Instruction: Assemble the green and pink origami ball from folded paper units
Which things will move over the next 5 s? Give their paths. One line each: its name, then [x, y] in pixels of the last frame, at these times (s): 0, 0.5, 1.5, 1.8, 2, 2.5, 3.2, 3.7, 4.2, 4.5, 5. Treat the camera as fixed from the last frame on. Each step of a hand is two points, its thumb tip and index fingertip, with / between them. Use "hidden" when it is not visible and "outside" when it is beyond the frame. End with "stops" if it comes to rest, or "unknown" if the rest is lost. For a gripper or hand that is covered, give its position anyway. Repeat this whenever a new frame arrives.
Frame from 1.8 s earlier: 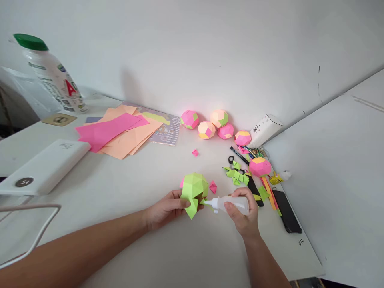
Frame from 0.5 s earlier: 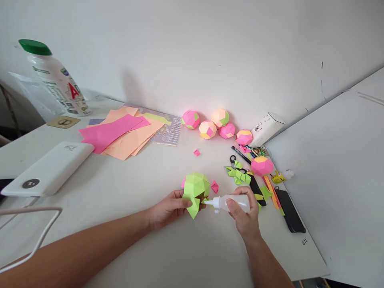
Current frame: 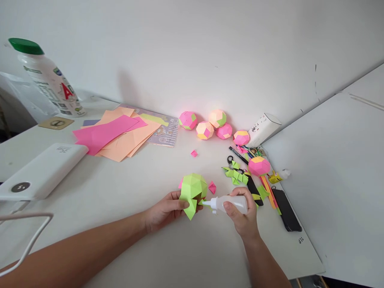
translucent white glue bottle: [230, 204] [230, 202] [228, 198] [232, 196] [231, 197] [230, 199] [240, 190] [242, 175] [236, 177] stops
green folded paper unit: [201, 202] [201, 203] [201, 201] [201, 201] [201, 202] [201, 202] [201, 202] [201, 206] [202, 210] stops
left hand: [191, 204]/[201, 197] [190, 203]/[201, 196] [190, 202]/[201, 196] [190, 202]/[201, 195] [190, 202]/[201, 196] [190, 202]/[200, 196] [189, 201]/[200, 196] [189, 203]/[199, 201] [190, 207]/[199, 207] stops
right hand: [225, 200]/[232, 199] [226, 197]/[233, 196] [229, 192]/[230, 192] [231, 190]/[234, 191] [229, 191]/[232, 191] [227, 193]/[231, 194] [252, 182]/[241, 184] [234, 178]/[239, 171] [234, 185]/[245, 172] [236, 196]/[233, 194] [201, 214]/[202, 216]

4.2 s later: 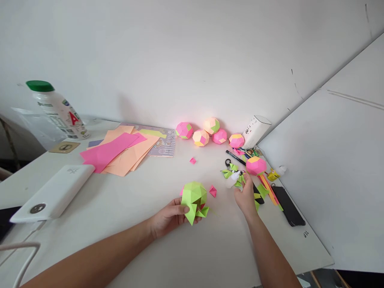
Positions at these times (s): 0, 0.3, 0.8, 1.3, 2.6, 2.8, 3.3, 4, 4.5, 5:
green folded paper unit: [203, 212] [202, 213] [201, 212] [212, 199] [198, 239] [204, 229] [204, 214] stops
right hand: [233, 186]/[242, 173] [234, 195]/[230, 194] [202, 216]/[204, 218] [217, 196]/[213, 200] [202, 240]/[206, 240] [209, 232]/[210, 232] [208, 215]/[208, 218] [203, 211]/[204, 216] stops

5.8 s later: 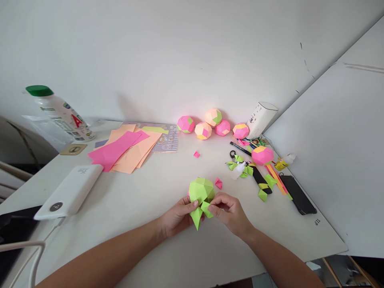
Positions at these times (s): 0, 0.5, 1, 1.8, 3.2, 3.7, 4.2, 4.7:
left hand: [200, 201]/[205, 207] [200, 201]/[205, 206] [200, 201]/[203, 207] [200, 201]/[203, 207] [200, 201]/[204, 207] [201, 202]/[205, 206] [201, 202]/[206, 204] [205, 205]/[214, 204]
right hand: [208, 206]/[212, 212] [208, 206]/[212, 212] [209, 206]/[212, 211] [209, 206]/[212, 212] [207, 207]/[211, 211] [209, 206]/[207, 210] [208, 203]/[207, 205] [209, 203]/[211, 204]

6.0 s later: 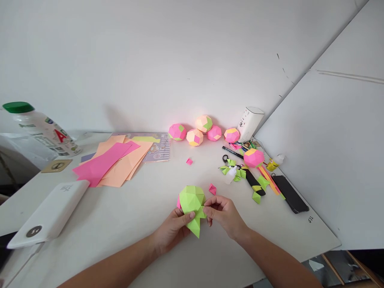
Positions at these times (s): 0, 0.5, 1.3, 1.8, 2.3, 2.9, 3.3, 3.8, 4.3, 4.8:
green folded paper unit: [202, 212] [201, 213] [201, 213] [200, 211] [199, 219] [201, 219] [202, 213] [202, 207] [203, 205] [207, 196]
left hand: [197, 212]/[206, 207] [198, 212]/[205, 212] [197, 212]/[202, 211] [197, 209]/[206, 211] [197, 219]/[198, 218] [197, 218]/[198, 218] [195, 212]/[198, 213] [194, 208]/[202, 210] [194, 209]/[202, 205] [200, 214]/[208, 205]
right hand: [203, 207]/[206, 208] [203, 208]/[206, 211] [203, 207]/[206, 212] [202, 206]/[205, 210] [199, 215]/[208, 210] [204, 210]/[210, 209] [206, 202]/[216, 216] [196, 221]/[194, 214] [196, 224]/[197, 209] [203, 206]/[203, 206]

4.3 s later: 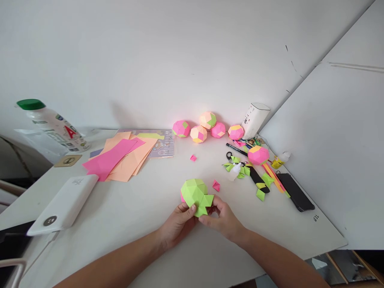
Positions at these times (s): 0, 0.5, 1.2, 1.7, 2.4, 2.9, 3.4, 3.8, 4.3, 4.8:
green and pink unfinished origami ball: [194, 194] [197, 194] [201, 207] [205, 231] [206, 239] [205, 241] [204, 242] [205, 240] [208, 223] [206, 218]
green folded paper unit: [208, 201] [211, 192] [209, 199] [200, 212] [201, 218] [201, 219] [199, 221] [196, 222] [193, 209] hidden
left hand: [198, 204]/[206, 201] [205, 209]/[212, 201] [194, 203]/[199, 187] [198, 208]/[209, 206] [203, 213]/[211, 220] [204, 216]/[209, 226] [206, 229]/[206, 231] [205, 225]/[202, 229] [201, 207]/[206, 214] [197, 200]/[207, 198]
right hand: [200, 219]/[201, 205] [207, 202]/[207, 202] [211, 213]/[217, 211] [211, 218]/[211, 209] [208, 222]/[209, 213] [208, 224]/[208, 216] [207, 225]/[207, 215] [208, 221]/[207, 213] [212, 197]/[214, 199] [210, 215]/[208, 198]

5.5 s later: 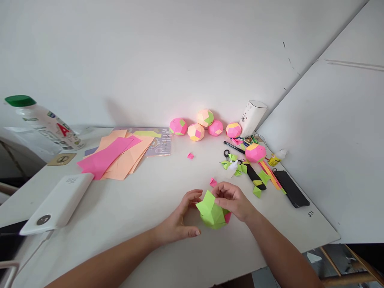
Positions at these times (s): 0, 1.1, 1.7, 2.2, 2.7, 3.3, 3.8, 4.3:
green and pink unfinished origami ball: [214, 212] [212, 218] [208, 225] [201, 195] [195, 188] stops
left hand: [200, 234]/[205, 196] [201, 224]/[200, 227] [200, 221]/[195, 226] [187, 193]/[188, 189] [195, 200]/[201, 190] [199, 204]/[203, 191] [199, 204]/[203, 191] [200, 208]/[200, 192]
right hand: [214, 200]/[214, 196] [219, 200]/[215, 195] [211, 217]/[211, 207] [212, 198]/[215, 192] [202, 204]/[208, 196] [201, 205]/[208, 197] stops

